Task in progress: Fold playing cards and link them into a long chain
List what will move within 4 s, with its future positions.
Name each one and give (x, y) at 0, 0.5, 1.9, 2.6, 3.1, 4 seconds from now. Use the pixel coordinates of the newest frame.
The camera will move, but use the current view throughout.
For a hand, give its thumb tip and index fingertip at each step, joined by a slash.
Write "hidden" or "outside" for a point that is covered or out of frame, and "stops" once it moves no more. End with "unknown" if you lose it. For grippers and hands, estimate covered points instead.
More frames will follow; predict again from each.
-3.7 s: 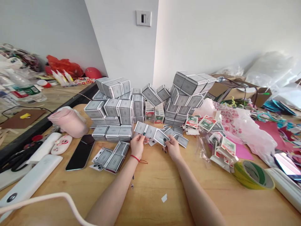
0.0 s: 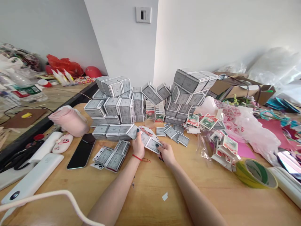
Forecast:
chain of folded gray-backed playing cards: (146, 139) (146, 138) (147, 135) (152, 135) (154, 136) (162, 134)
left hand: (140, 131)/(144, 132) (142, 131)/(146, 132) (150, 135)/(151, 131) (158, 142)/(156, 139) (157, 142)/(155, 144) (158, 142)/(159, 140)
right hand: (156, 145)/(156, 147) (156, 145)/(155, 146) (164, 139)/(163, 134) (161, 140)/(160, 140) (161, 141)/(161, 137) (162, 141)/(164, 141)

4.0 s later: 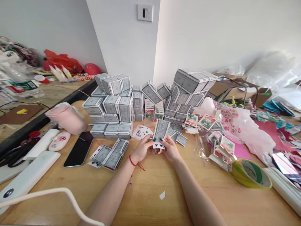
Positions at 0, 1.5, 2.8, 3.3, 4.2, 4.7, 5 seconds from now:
chain of folded gray-backed playing cards: (160, 133) (160, 144) (157, 154) (153, 143) (144, 141) (140, 136) (141, 137)
left hand: (157, 141)/(157, 139) (153, 142)/(156, 140) (154, 142)/(155, 142) (146, 133)/(146, 134) (141, 131)/(143, 126) stops
right hand: (161, 140)/(163, 140) (163, 142)/(160, 142) (159, 142)/(157, 143) (158, 140)/(154, 140) (151, 144)/(153, 136) (160, 144)/(161, 132) (159, 140)/(158, 136)

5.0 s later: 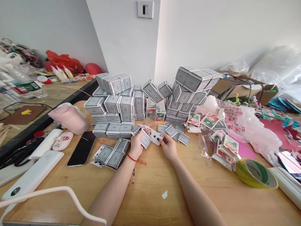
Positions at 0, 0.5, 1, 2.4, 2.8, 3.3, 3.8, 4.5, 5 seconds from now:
clubs playing card: (156, 137) (161, 134) (155, 146) (157, 145) (157, 144) (156, 145) stops
left hand: (143, 130)/(143, 125) (142, 129)/(144, 127) (140, 128)/(143, 127) (140, 129)/(142, 127) (140, 129)/(142, 126) (138, 129)/(140, 126) (137, 128)/(140, 125) (141, 128)/(142, 128) unknown
right hand: (161, 140)/(160, 136) (167, 135)/(168, 139) (158, 149)/(158, 148) (159, 146)/(160, 144) (160, 143)/(160, 143) (156, 145)/(158, 146) (154, 146)/(155, 151) stops

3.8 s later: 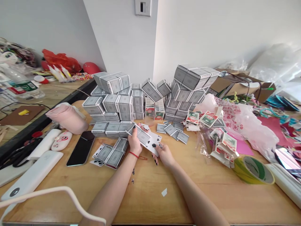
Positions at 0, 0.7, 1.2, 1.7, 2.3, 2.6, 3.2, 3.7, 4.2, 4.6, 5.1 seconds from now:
chain of folded gray-backed playing cards: (141, 135) (142, 135) (142, 135) (142, 135) (147, 127) (143, 133) (145, 138) (146, 138) (145, 138) (146, 138) (146, 141)
clubs playing card: (153, 146) (153, 145) (153, 145) (153, 145) (157, 139) (156, 141) (154, 151) stops
right hand: (153, 145)/(154, 150) (153, 144)/(155, 149) (153, 145)/(154, 148) (153, 146)/(153, 148) (159, 140)/(155, 144) (155, 146)/(156, 134) (153, 149)/(153, 151) (151, 144)/(150, 150) (151, 149)/(151, 152) (150, 148)/(151, 152) (150, 153)/(150, 152)

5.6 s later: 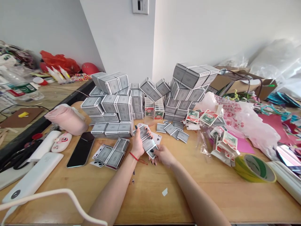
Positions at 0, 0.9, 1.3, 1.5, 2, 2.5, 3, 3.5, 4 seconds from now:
chain of folded gray-backed playing cards: (146, 140) (147, 140) (146, 139) (146, 141) (146, 142) (147, 141) (147, 143) (147, 143) (151, 135)
clubs playing card: (152, 151) (152, 151) (153, 150) (152, 151) (153, 152) (153, 151) (152, 151) (151, 151) (160, 141)
left hand: (139, 126)/(146, 130) (141, 127)/(145, 130) (140, 127)/(145, 129) (138, 129)/(145, 130) (134, 125)/(147, 130) (137, 126)/(147, 132) (144, 130)/(145, 135) (146, 132)/(144, 136) (147, 133)/(145, 130)
right hand: (150, 150)/(151, 151) (150, 150)/(151, 151) (151, 149)/(152, 150) (151, 151)/(151, 150) (152, 154)/(149, 151) (152, 153)/(151, 151) (151, 151)/(150, 150) (150, 151)/(150, 150) (159, 143)/(153, 142)

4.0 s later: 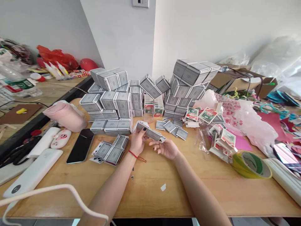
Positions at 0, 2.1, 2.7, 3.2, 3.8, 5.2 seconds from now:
chain of folded gray-backed playing cards: (150, 132) (144, 135) (145, 135) (145, 135) (151, 132) (153, 135)
clubs playing card: (159, 138) (151, 142) (151, 142) (151, 142) (161, 133) hidden
left hand: (146, 130)/(144, 127) (143, 125)/(144, 126) (143, 126)/(145, 128) (144, 126)/(146, 129) (154, 133)/(150, 128) unknown
right hand: (158, 140)/(152, 139) (152, 142)/(151, 143) (153, 142)/(151, 144) (153, 142)/(151, 143) (162, 133)/(161, 135) (166, 132)/(165, 141)

